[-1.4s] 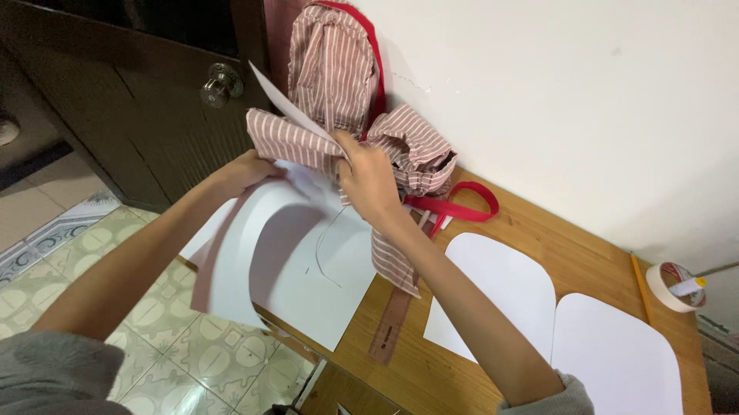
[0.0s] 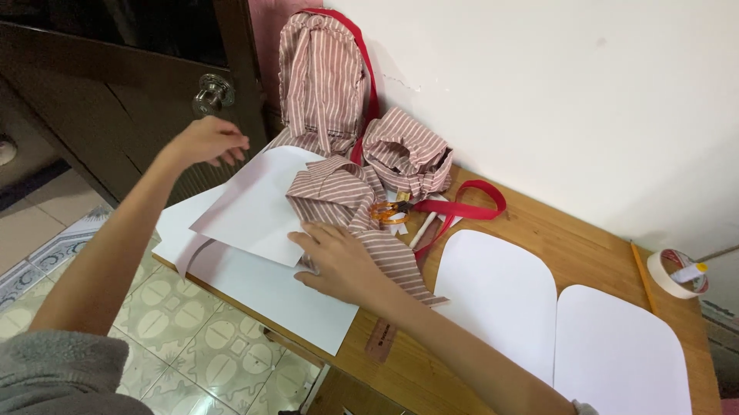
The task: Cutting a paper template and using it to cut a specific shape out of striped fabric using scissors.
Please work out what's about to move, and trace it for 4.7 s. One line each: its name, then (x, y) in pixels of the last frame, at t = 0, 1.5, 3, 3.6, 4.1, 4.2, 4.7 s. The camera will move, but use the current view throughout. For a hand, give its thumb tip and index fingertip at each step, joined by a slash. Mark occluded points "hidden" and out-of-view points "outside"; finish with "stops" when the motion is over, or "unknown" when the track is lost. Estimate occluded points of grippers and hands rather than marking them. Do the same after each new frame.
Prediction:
striped fabric piece: (352, 213) (428, 143) (418, 312) (574, 271) (539, 357) (526, 358) (535, 363)
left hand: (251, 140)/(249, 149) (311, 69)/(315, 71) (377, 251)/(372, 237) (474, 282)/(485, 280) (477, 295)/(469, 300) (474, 266)/(469, 270) (526, 267)/(520, 279)
right hand: (299, 276)/(292, 237) (661, 154)/(623, 172) (473, 309)/(476, 289) (687, 195)/(702, 192) (719, 408)/(714, 412) outside (549, 323)/(548, 271)

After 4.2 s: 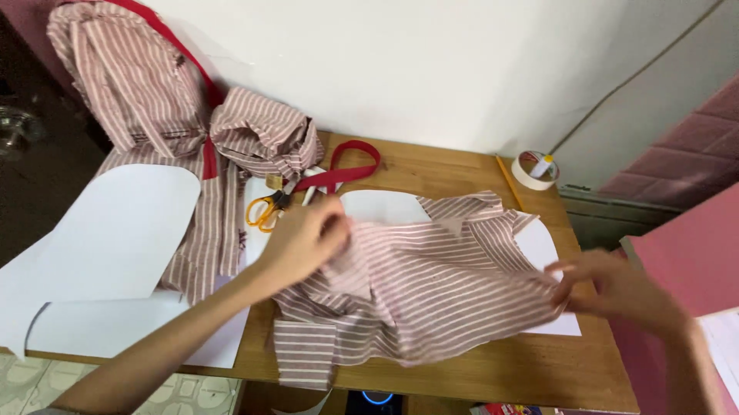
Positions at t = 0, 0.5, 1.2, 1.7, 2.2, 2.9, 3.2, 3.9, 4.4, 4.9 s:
striped fabric piece: (421, 288) (411, 292) (455, 280) (476, 311) (462, 305) (463, 303) (464, 300) (451, 292) (452, 289) (450, 278)
rounded white paper template: (383, 210) (383, 210) (383, 210) (383, 210) (383, 210) (373, 252) (364, 239) (325, 218) (327, 196) (349, 203)
left hand: (349, 222)/(347, 227) (380, 207)/(382, 220) (319, 252)/(319, 243) (397, 303)/(403, 295) (360, 275)/(359, 283) (373, 232)/(363, 213) (353, 214)/(351, 208) (284, 187)/(281, 190) (277, 177)/(277, 178) (323, 207)/(330, 203)
right hand: (556, 309)/(554, 308) (428, 250)/(416, 203) (527, 238)/(532, 237) (409, 270)/(403, 219) (421, 255)/(432, 250) (459, 263)/(469, 229) (457, 255)/(466, 239) (438, 225)/(455, 212) (433, 213)/(465, 208) (424, 178)/(450, 188)

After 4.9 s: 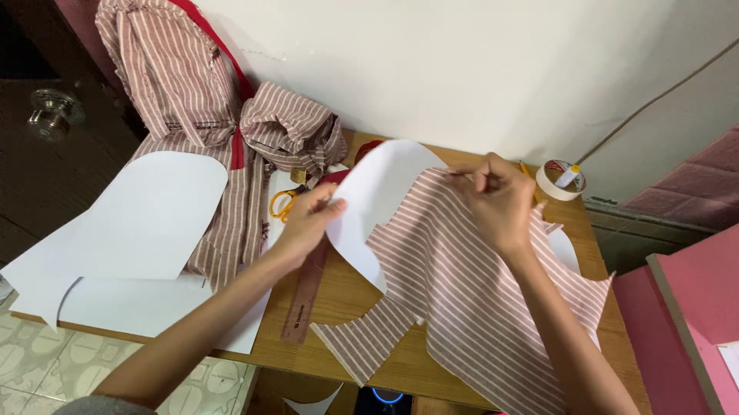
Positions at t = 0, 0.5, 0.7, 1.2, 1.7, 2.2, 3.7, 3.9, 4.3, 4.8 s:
striped fabric piece: (468, 282) (447, 276) (444, 278) (428, 264) (422, 268) (397, 259) (399, 192) (418, 190) (398, 198) (421, 201)
rounded white paper template: (372, 202) (351, 244) (351, 253) (346, 167) (407, 168) (395, 154) (381, 283) stops
left hand: (343, 204)/(350, 201) (353, 206)/(362, 208) (364, 221)/(369, 215) (323, 190)/(329, 182) (331, 204)/(321, 187) (303, 174)/(294, 171) (239, 122)/(241, 124) (231, 106)/(230, 109) (217, 93)/(215, 99) (222, 113)/(226, 105)
right hand: (447, 180)/(474, 193) (422, 164)/(434, 160) (407, 172)/(422, 161) (439, 217)/(437, 209) (432, 209)/(440, 214) (441, 233)/(447, 225) (581, 191)/(565, 178) (617, 211)/(615, 193) (610, 222)/(599, 222) (679, 210)/(679, 233)

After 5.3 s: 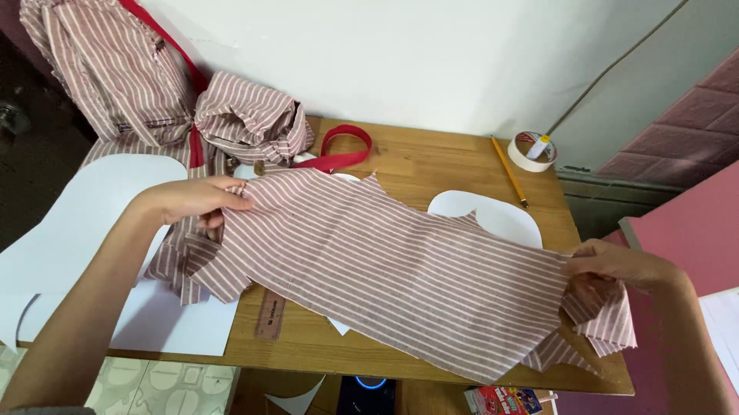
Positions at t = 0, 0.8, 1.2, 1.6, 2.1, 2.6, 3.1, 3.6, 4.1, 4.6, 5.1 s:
striped fabric piece: (404, 271) (407, 280) (413, 279) (415, 269) (407, 254) (394, 250) (392, 236) (394, 241) (395, 234) (354, 189) (443, 138)
rounded white paper template: (341, 326) (341, 326) (350, 324) (344, 310) (352, 130) (350, 117) (347, 110) hidden hidden hidden hidden
left hand: (250, 208)/(257, 196) (319, 218)/(307, 189) (304, 200)/(299, 187) (322, 186)/(313, 197) (277, 178)/(277, 162) (283, 200)/(283, 171) (294, 178)/(257, 198) (295, 193)/(278, 196) (291, 191)/(293, 181) (317, 91)/(316, 95) (374, 46)/(378, 38)
right hand: (555, 268)/(578, 293) (418, 253)/(436, 224) (436, 263)/(457, 247) (449, 278)/(465, 259) (440, 240)/(442, 232) (400, 190)/(414, 187) (414, 171)/(428, 165) (416, 177)/(414, 183) (415, 172)/(412, 167) (443, 184)/(410, 202) (489, 178)/(440, 188)

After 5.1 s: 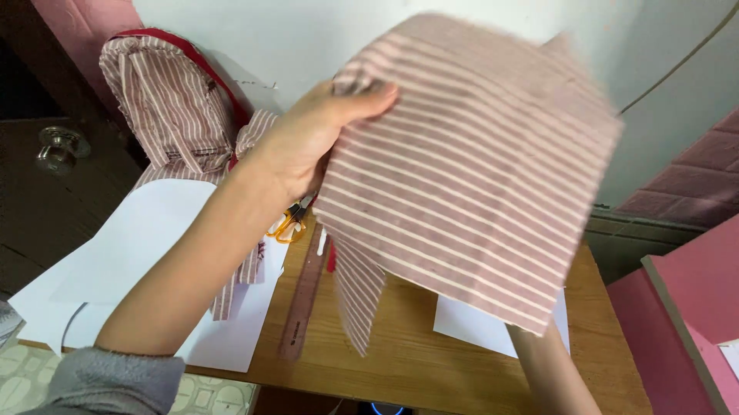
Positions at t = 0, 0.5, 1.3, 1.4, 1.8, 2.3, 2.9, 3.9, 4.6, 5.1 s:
striped fabric piece: (462, 179) (451, 199) (446, 241) (443, 242) (452, 245) (452, 236) (408, 172) (412, 192) (404, 207) (412, 212)
left hand: (404, 104)/(406, 94) (452, 145)/(451, 140) (381, 192)/(381, 195) (373, 199)/(374, 202) (384, 189)/(355, 137) (417, 167)/(392, 174) (337, 83)/(333, 98) (335, 99)/(346, 131) (352, 210)/(329, 214) (334, 212)/(323, 215)
right hand: (506, 216)/(458, 223) (506, 226)/(472, 216) (495, 245)/(492, 234) (487, 248)/(490, 236) (491, 237)/(472, 231) (520, 207)/(496, 205) (476, 223)/(488, 225) (477, 216)/(467, 228) (481, 206)/(474, 213) (489, 198)/(476, 194)

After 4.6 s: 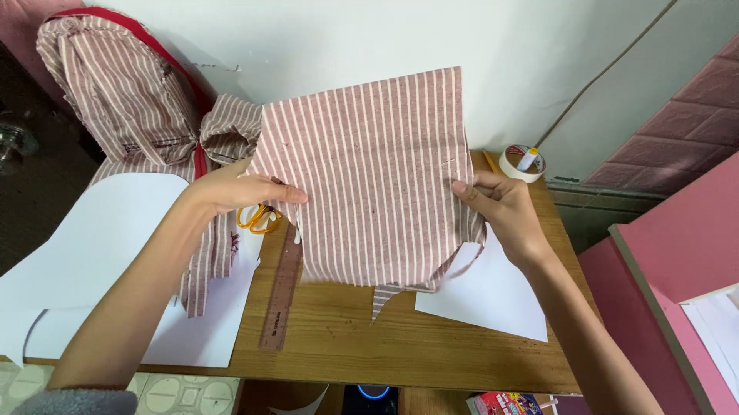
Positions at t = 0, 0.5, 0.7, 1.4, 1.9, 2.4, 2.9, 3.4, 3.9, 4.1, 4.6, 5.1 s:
striped fabric piece: (375, 184) (384, 189) (384, 185) (392, 192) (384, 235) (386, 232) (405, 226) (409, 219) (412, 218) (408, 214) (399, 228) (398, 226)
left hand: (322, 190)/(301, 197) (306, 194)/(295, 198) (308, 193)/(297, 202) (321, 190)/(308, 199) (328, 214)/(326, 227) (323, 189)/(309, 179) (337, 177)/(333, 179) (347, 204)/(331, 184) (333, 200)/(334, 208) (352, 202)/(342, 206) (339, 207)/(334, 212) (337, 200)/(334, 203)
right hand: (451, 179)/(445, 187) (458, 170)/(447, 168) (462, 171)/(462, 165) (460, 190)/(465, 189) (433, 224)/(437, 220) (442, 222)/(443, 218) (466, 208)/(468, 205) (472, 207)/(471, 207) (476, 207)/(475, 207) (474, 208)/(472, 208) (462, 213)/(460, 206) (462, 196)/(452, 199)

